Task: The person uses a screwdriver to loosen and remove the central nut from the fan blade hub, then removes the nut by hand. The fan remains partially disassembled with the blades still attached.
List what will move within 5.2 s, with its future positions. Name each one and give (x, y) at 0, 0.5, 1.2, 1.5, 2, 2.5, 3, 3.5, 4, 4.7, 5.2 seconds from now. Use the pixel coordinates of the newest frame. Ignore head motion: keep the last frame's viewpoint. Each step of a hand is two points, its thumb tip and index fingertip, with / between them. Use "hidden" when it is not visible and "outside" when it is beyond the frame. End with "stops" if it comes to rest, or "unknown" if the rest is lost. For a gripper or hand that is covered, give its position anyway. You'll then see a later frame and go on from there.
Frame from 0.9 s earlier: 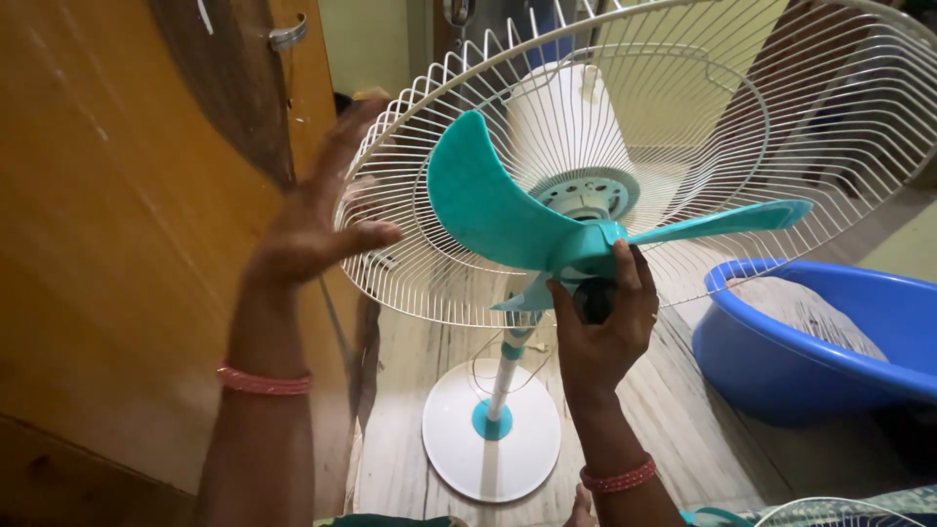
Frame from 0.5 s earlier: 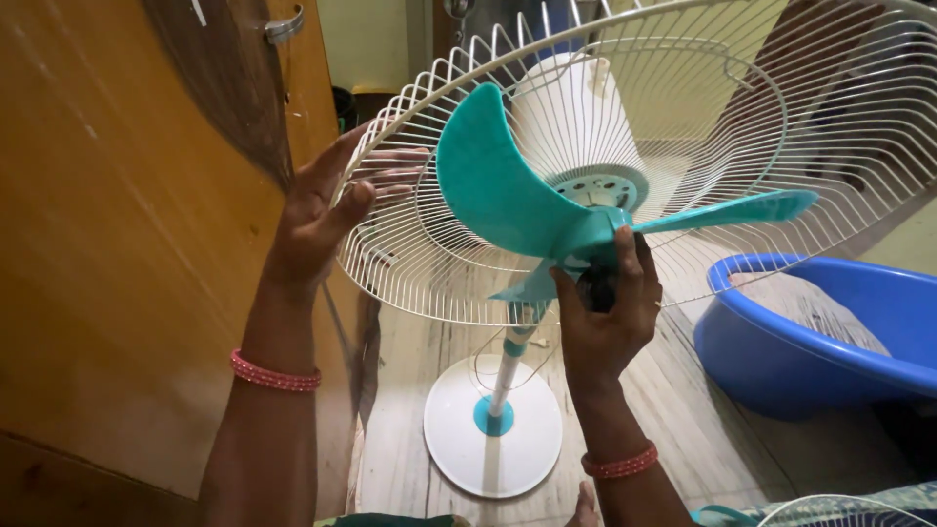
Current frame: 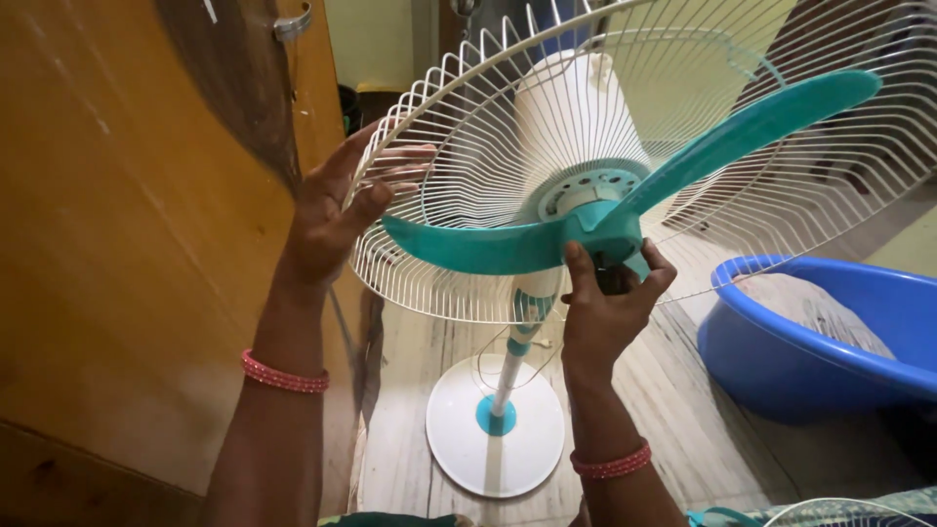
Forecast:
black plastic hub nut: (613, 278) (619, 281) (637, 327) (630, 330) (629, 325) (629, 328) (619, 325) (621, 323) (623, 310) (624, 285) (619, 275)
left hand: (394, 186)/(398, 115) (557, 312)/(560, 271) (583, 302)/(586, 266) (595, 321)/(597, 290) (609, 335)/(611, 313) (613, 339)/(610, 313) (608, 338)/(603, 314) (609, 334)/(610, 313) (598, 314)/(604, 301) (571, 279)/(591, 276) (576, 282)/(593, 273)
right hand: (573, 245)/(639, 241) (583, 254)/(638, 246) (665, 302)/(630, 291) (655, 306)/(623, 293) (651, 306)/(618, 296) (652, 307)/(621, 296) (655, 314)/(614, 299) (662, 318)/(621, 294) (613, 344)/(643, 305) (605, 307)/(649, 286) (598, 299)/(641, 283)

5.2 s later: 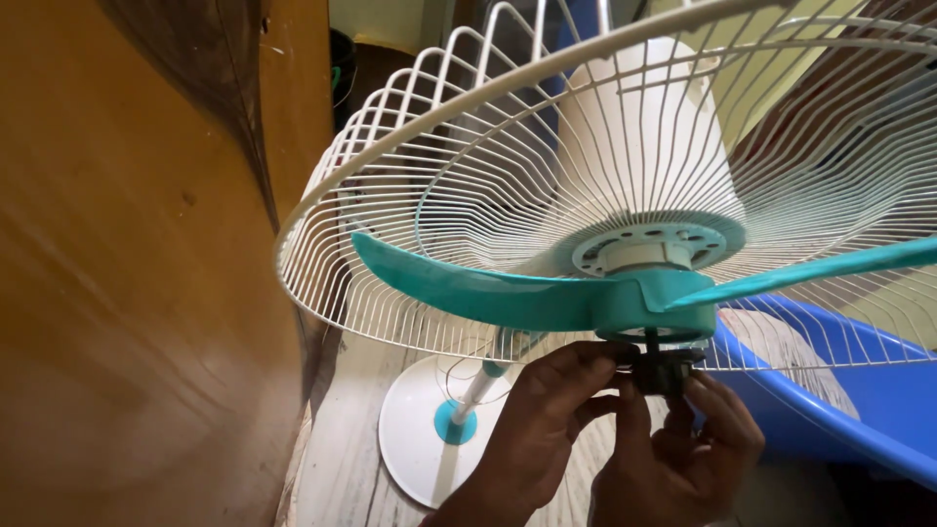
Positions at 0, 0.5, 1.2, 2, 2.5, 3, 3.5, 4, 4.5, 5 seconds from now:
left hand: (600, 366)/(622, 356) (607, 364)/(630, 351) (619, 394)/(629, 362) (607, 396)/(603, 350) (618, 403)/(624, 353) (606, 401)/(603, 353) (612, 401)/(612, 355) (612, 412)/(623, 374) (615, 412)/(649, 379) (608, 428)/(632, 391)
right hand: (623, 390)/(691, 388) (622, 396)/(679, 374) (622, 401)/(681, 396) (633, 391)/(694, 385) (634, 395)/(688, 384) (660, 392)/(683, 382) (660, 397)/(668, 392) (652, 395)/(682, 378) (641, 399)/(677, 387) (648, 398)/(680, 371)

